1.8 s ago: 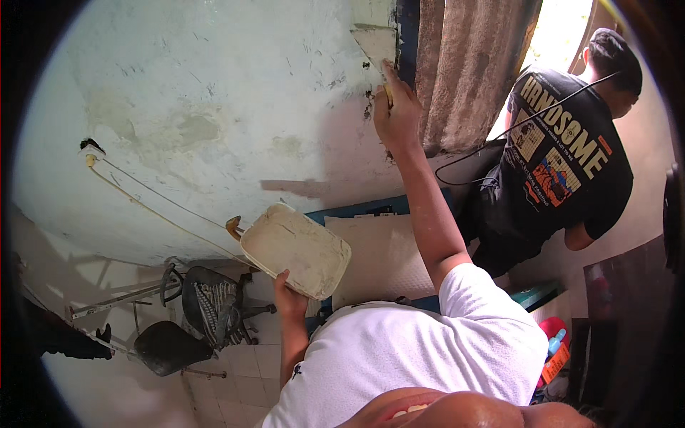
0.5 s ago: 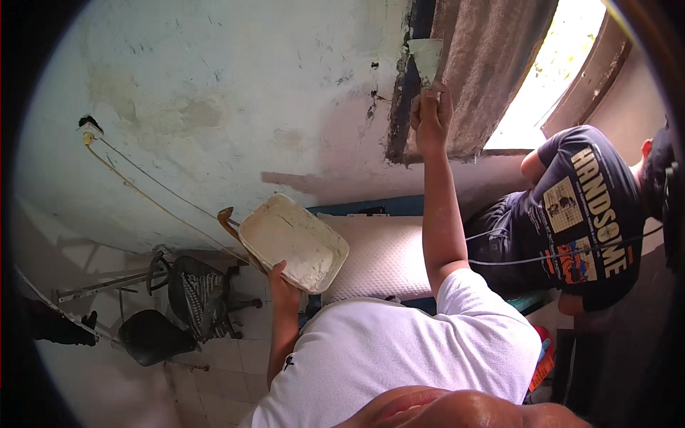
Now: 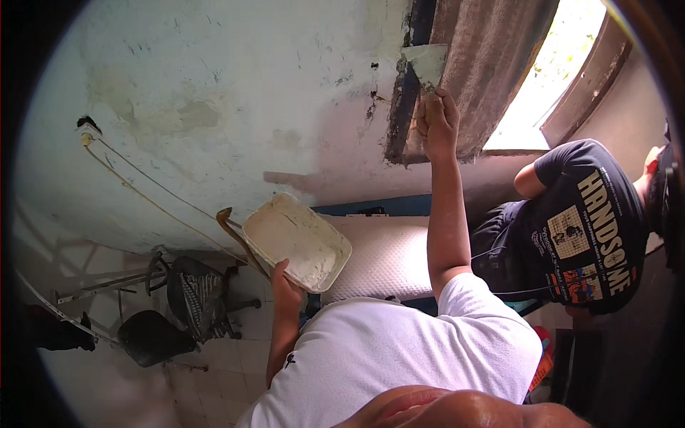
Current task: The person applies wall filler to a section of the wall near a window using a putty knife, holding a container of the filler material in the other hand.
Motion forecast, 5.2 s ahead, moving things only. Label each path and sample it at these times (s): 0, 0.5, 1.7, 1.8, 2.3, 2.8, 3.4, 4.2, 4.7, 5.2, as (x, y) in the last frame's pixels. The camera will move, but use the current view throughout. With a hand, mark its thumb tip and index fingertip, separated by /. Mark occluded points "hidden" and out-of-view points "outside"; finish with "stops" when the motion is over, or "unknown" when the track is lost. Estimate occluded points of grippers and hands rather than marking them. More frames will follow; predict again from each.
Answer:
rectangular plastic filler tub: (296, 242) (290, 244) (206, 271) (198, 276) (217, 297) (228, 309) (232, 310) (256, 307) stops
putty knife: (427, 72) (399, 125) (301, 280) (317, 279) (494, 109) (488, 102) (479, 105) (473, 104) (429, 117) (425, 118)
left hand: (285, 261)/(289, 248) (277, 263)/(281, 248) (198, 301)/(193, 269) (187, 306)/(186, 276) (216, 338)/(212, 303) (229, 344)/(226, 314) (234, 344)/(229, 315) (251, 341)/(245, 310) (257, 339)/(252, 311) (259, 341)/(251, 312)
right hand: (432, 98)/(427, 93) (418, 150)/(408, 143) (329, 282)/(316, 287) (347, 282)/(333, 285) (486, 161)/(502, 128) (483, 152)/(499, 117) (480, 158)/(491, 120) (473, 158)/(485, 121) (440, 161)/(447, 128) (434, 164)/(442, 135)

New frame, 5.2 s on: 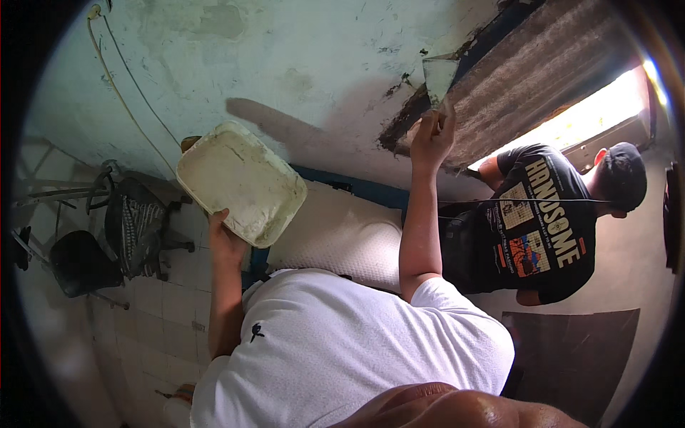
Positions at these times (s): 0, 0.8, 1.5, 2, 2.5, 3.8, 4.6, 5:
rectangular plastic filler tub: (241, 184) (221, 191) (216, 214) (218, 218) (230, 213) (238, 214) (235, 219) (230, 220)
putty knife: (439, 83) (294, 200) (258, 246) (287, 193) (408, 82) (410, 70) (417, 72) (387, 38)
left hand: (227, 212)/(227, 189) (210, 214)/(209, 188) (213, 224)/(202, 208) (214, 235)/(207, 218) (220, 232)/(216, 214) (226, 232)/(223, 214) (224, 238)/(219, 217) (220, 239)/(216, 220)
right hand: (434, 113)/(445, 100) (329, 218)/(318, 201) (289, 248)/(276, 239) (324, 221)/(307, 201) (432, 115)/(423, 99) (433, 113)/(422, 87) (435, 120)/(430, 92) (418, 84)/(401, 52)

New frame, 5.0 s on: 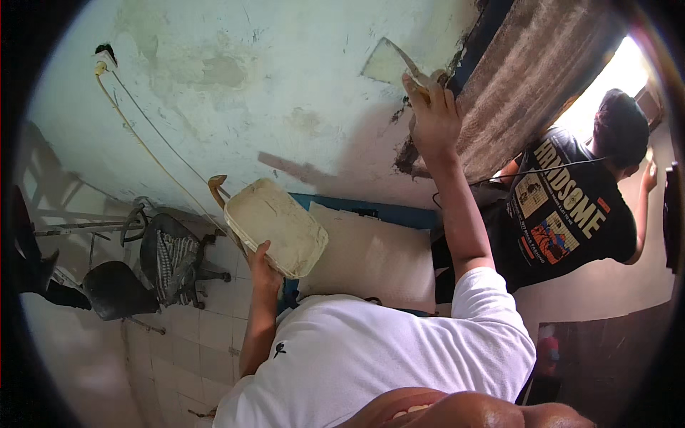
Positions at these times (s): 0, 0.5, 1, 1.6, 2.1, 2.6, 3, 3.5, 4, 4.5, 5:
rectangular plastic filler tub: (276, 228) (283, 227) (272, 233) (277, 235) (278, 229) (280, 205) (266, 210) (254, 219) (252, 220) (261, 217) (263, 217)
putty knife: (395, 68) (422, 92) (424, 109) (423, 102) (418, 93) (382, 173) (316, 223) (296, 245) (341, 181) (401, 88) (414, 104)
left hand: (268, 243)/(264, 228) (274, 242)/(268, 225) (264, 249)/(259, 234) (267, 250)/(262, 234) (270, 245)/(264, 230) (272, 228)/(270, 213) (262, 226)/(249, 207) (251, 233)/(242, 216) (252, 240)/(240, 227) (256, 237)/(247, 223) (256, 236)/(252, 223)
right hand: (425, 104)/(407, 79) (446, 128)/(436, 107) (442, 139)/(436, 117) (440, 136)/(432, 115) (435, 128)/(426, 105) (396, 197)/(389, 188) (346, 232)/(338, 220) (325, 249)/(314, 241) (369, 207)/(357, 195) (424, 116)/(414, 102) (429, 127)/(422, 115)

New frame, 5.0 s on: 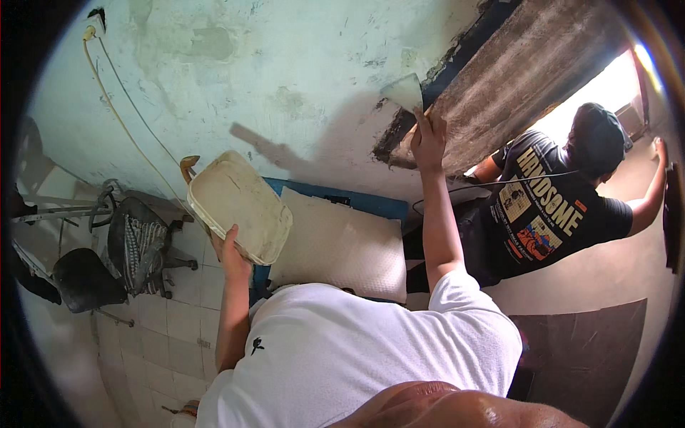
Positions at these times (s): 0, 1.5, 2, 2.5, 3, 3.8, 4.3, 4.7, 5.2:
rectangular plastic filler tub: (240, 207) (241, 213) (240, 200) (226, 203) (240, 204) stops
putty knife: (409, 97) (414, 115) (284, 237) (336, 171) (424, 69) (379, 137) (424, 91) (426, 111) (405, 89)
left hand: (232, 227)/(227, 213) (234, 232)/(227, 214) (222, 222)/(225, 206) (213, 231)/(213, 212) (223, 225)/(226, 210) stops
right hand: (421, 122)/(416, 109) (428, 152)/(427, 133) (323, 245)/(307, 237) (359, 202)/(354, 187) (407, 104)/(422, 83) (390, 163)/(384, 157) (422, 113)/(419, 112) (424, 137)/(423, 128) (415, 116)/(409, 96)

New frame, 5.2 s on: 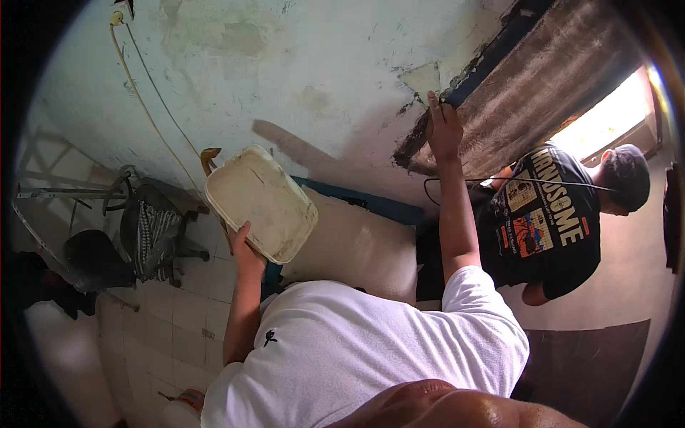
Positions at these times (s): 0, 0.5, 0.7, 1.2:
putty knife: (426, 86) (430, 115) (439, 102) (429, 84)
right hand: (434, 113)/(430, 94) (436, 138)/(436, 124) (437, 129)/(442, 113) (434, 111)/(433, 95)

